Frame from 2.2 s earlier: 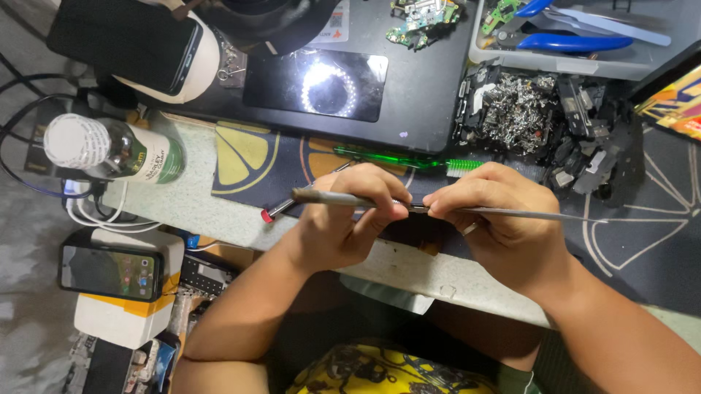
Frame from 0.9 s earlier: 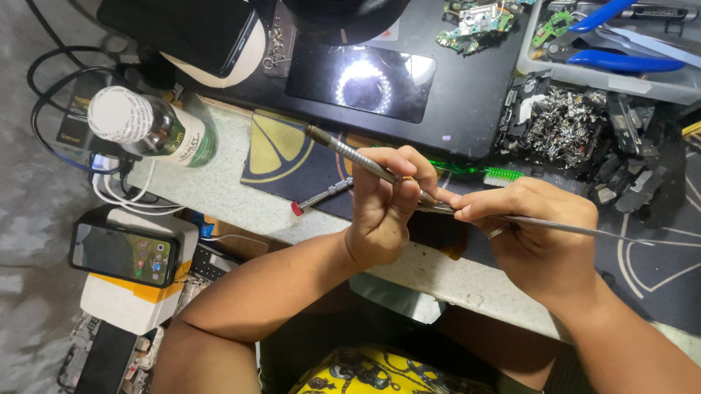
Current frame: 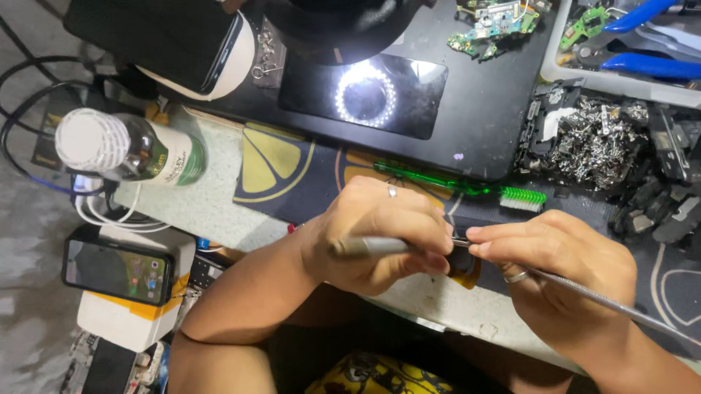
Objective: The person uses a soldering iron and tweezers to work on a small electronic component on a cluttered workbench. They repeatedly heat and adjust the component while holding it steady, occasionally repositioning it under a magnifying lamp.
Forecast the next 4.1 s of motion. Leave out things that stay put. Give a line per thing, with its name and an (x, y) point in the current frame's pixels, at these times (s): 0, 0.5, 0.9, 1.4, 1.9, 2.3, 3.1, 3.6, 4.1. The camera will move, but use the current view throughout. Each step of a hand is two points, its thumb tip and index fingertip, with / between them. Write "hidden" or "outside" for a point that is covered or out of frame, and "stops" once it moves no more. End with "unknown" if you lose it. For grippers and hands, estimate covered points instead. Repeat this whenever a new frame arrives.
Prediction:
silver precision screwdriver with brass cap: (383, 245) (401, 252) (405, 245) (433, 267) (415, 245) (471, 280) (431, 262) (422, 265) (452, 264)
long thin metal pry tool: (597, 297) (597, 306) (598, 309) (605, 308) (577, 300) (578, 300) (580, 290) (575, 277) (579, 268)
left hand: (447, 268)/(439, 238) (458, 267)/(451, 237) (459, 263)/(455, 232) (455, 250)/(470, 237) (457, 241)/(466, 239) (463, 248)/(494, 235) (463, 249)/(468, 233) (457, 243)/(464, 230) (444, 235)/(467, 228)
right hand: (501, 249)/(489, 240) (501, 253)/(490, 244) (491, 254)/(485, 244) (500, 256)/(483, 241) (500, 250)/(486, 243) (498, 255)/(485, 238) (490, 247)/(484, 237) (467, 235)/(476, 231) (472, 229)/(478, 225)

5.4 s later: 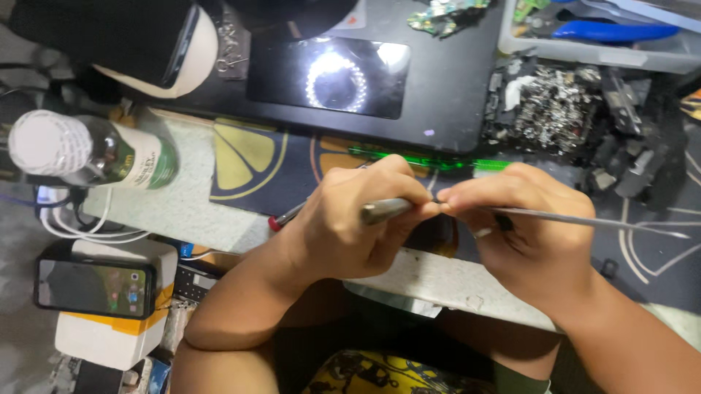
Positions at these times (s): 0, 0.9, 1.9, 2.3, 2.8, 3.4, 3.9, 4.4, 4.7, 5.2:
silver precision screwdriver with brass cap: (390, 208) (400, 197) (371, 159) (367, 158) (372, 171) (371, 178) (381, 203) (389, 181) (353, 173) (330, 158)
long thin metal pry tool: (570, 220) (557, 209) (526, 164) (514, 169) (541, 177) (538, 196) (531, 202) (516, 193) (516, 192) (542, 181)
small dark electronic component: (435, 202) (438, 194) (436, 194) (425, 194) (420, 197) (422, 196) (419, 196) (417, 197) (415, 197) (413, 191)
left hand: (428, 205)/(422, 194) (438, 198)/(427, 190) (428, 180)/(413, 172) (425, 184)/(414, 173) (416, 187)/(406, 176) (414, 187)/(398, 178) (416, 189)/(407, 184) (419, 187)/(403, 187) (405, 186)/(397, 176) (395, 189)/(387, 166)
right hand: (454, 195)/(457, 193) (455, 197)/(457, 189) (456, 186)/(459, 186) (441, 189)/(453, 186) (454, 194)/(445, 188) (440, 191)/(441, 190) (434, 197)/(438, 188) (433, 199)/(435, 189) (435, 198)/(441, 189) (443, 187)/(443, 185)

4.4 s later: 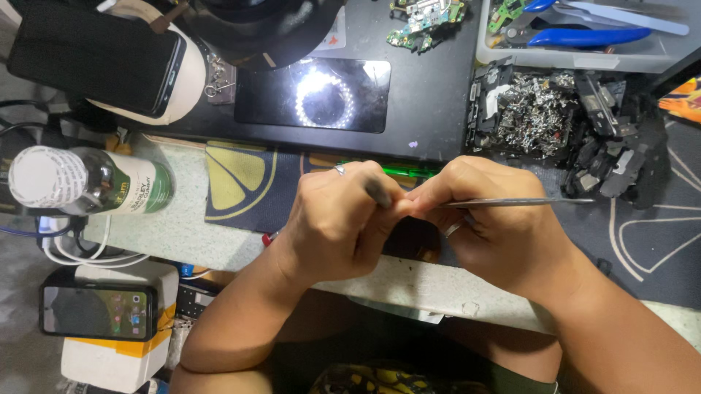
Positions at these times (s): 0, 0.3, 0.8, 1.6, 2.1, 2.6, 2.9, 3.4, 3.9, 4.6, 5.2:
silver precision screwdriver with brass cap: (379, 194) (342, 187) (318, 173) (346, 187) (332, 177) (345, 196) (363, 181) (368, 178) (395, 195) (385, 214) (344, 194)
long thin metal pry tool: (506, 201) (506, 200) (531, 189) (527, 193) (510, 203) (501, 196) (522, 194) (522, 195) (524, 196) (505, 197) (508, 190)
left hand: (409, 199)/(393, 199) (395, 199)/(386, 188) (384, 202)/(375, 180) (400, 201)/(382, 187) (400, 200)/(388, 186) (418, 211)/(400, 190) (410, 205)/(391, 192) (410, 205)/(391, 192) (417, 208)/(395, 196) (414, 208)/(403, 200) (399, 207)/(384, 192)
right hand: (425, 209)/(425, 200) (426, 208)/(432, 200) (435, 197)/(433, 196) (428, 198)/(434, 198) (432, 206)/(431, 200) (420, 209)/(426, 198) (430, 203)/(427, 194) (425, 204)/(426, 193) (430, 201)/(426, 194) (422, 212)/(426, 202) (433, 206)/(428, 197)

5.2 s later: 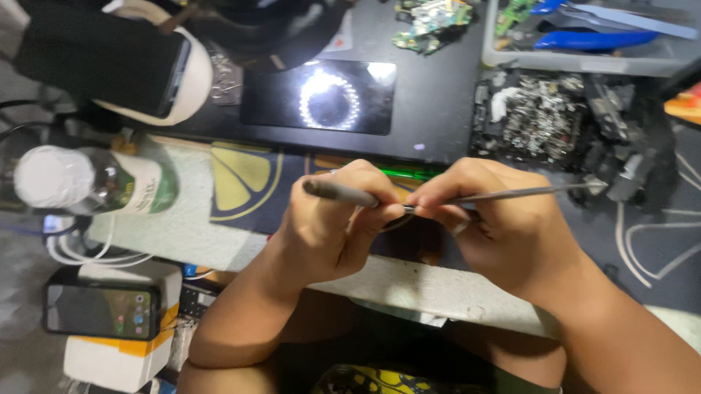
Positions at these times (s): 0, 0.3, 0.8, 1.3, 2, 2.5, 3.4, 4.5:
silver precision screwdriver with brass cap: (348, 195) (363, 188) (373, 179) (382, 202) (377, 182) (374, 182) (381, 181) (368, 160)
long thin metal pry tool: (513, 193) (531, 192) (527, 197) (523, 192) (509, 198) (507, 196) (501, 191) (497, 189)
left hand: (403, 208)/(389, 193) (407, 204)/(386, 192) (412, 207)/(395, 190) (411, 203)/(396, 193) (410, 196)/(391, 195) (405, 193)/(390, 184) (404, 192)/(396, 190) (403, 187)/(393, 181)
right hand: (437, 209)/(432, 199) (437, 204)/(436, 198) (433, 208)/(431, 197) (435, 204)/(432, 195) (427, 201)/(430, 195) (423, 198)/(422, 191) stops

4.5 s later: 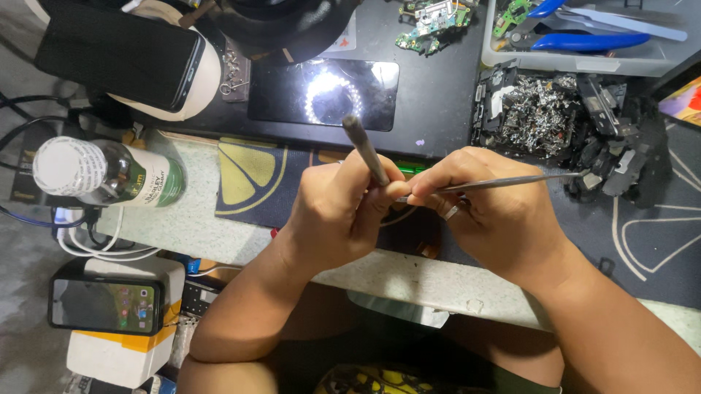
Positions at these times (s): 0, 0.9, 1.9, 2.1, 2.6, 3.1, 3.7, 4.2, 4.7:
silver precision screwdriver with brass cap: (369, 155) (336, 160) (344, 143) (344, 143) (356, 178) (362, 169) (338, 175) (364, 173) (382, 182)
long thin metal pry tool: (497, 183) (525, 179) (510, 195) (503, 195) (502, 192) (494, 194) (496, 193) (501, 185) (502, 188)
left hand: (403, 182)/(394, 176) (382, 182)/(375, 171) (391, 178)/(381, 174) (390, 177)/(383, 172) (402, 191)/(395, 188) (401, 189)/(391, 182) (392, 187)/(383, 174) (399, 186)/(389, 181) (405, 191)/(389, 188)

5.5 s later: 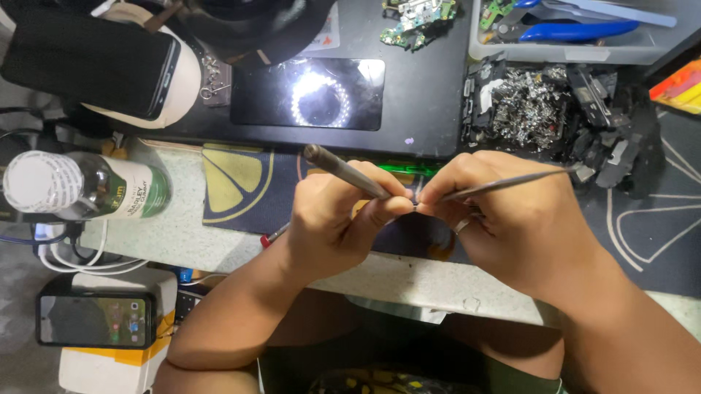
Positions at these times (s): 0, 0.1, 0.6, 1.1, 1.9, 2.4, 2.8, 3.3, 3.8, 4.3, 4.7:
silver precision screwdriver with brass cap: (355, 177) (358, 174) (344, 143) (342, 152) (348, 164) (372, 181) (355, 169) (349, 178) (366, 176) (351, 164) (348, 143)
long thin metal pry tool: (498, 184) (497, 184) (517, 160) (509, 161) (501, 166) (495, 174) (493, 176) (490, 174) (532, 171) (542, 177) (530, 185)
left hand: (408, 199)/(398, 190) (411, 200)/(402, 191) (404, 180)/(398, 161) (405, 186)/(394, 171) (406, 187)/(389, 172) (415, 194)/(406, 184) (408, 188)/(397, 176) (402, 190)/(392, 177) (405, 189)/(397, 180) (399, 189)/(385, 171) (397, 182)/(384, 162)
right hand: (436, 204)/(434, 194) (446, 205)/(437, 195) (444, 191)/(441, 181) (440, 196)/(440, 182) (439, 200)/(437, 186) (435, 202)/(433, 187) (434, 202)/(432, 187) (436, 199)/(432, 187) (443, 198)/(441, 184) (446, 199)/(447, 188) (438, 198)/(440, 189)

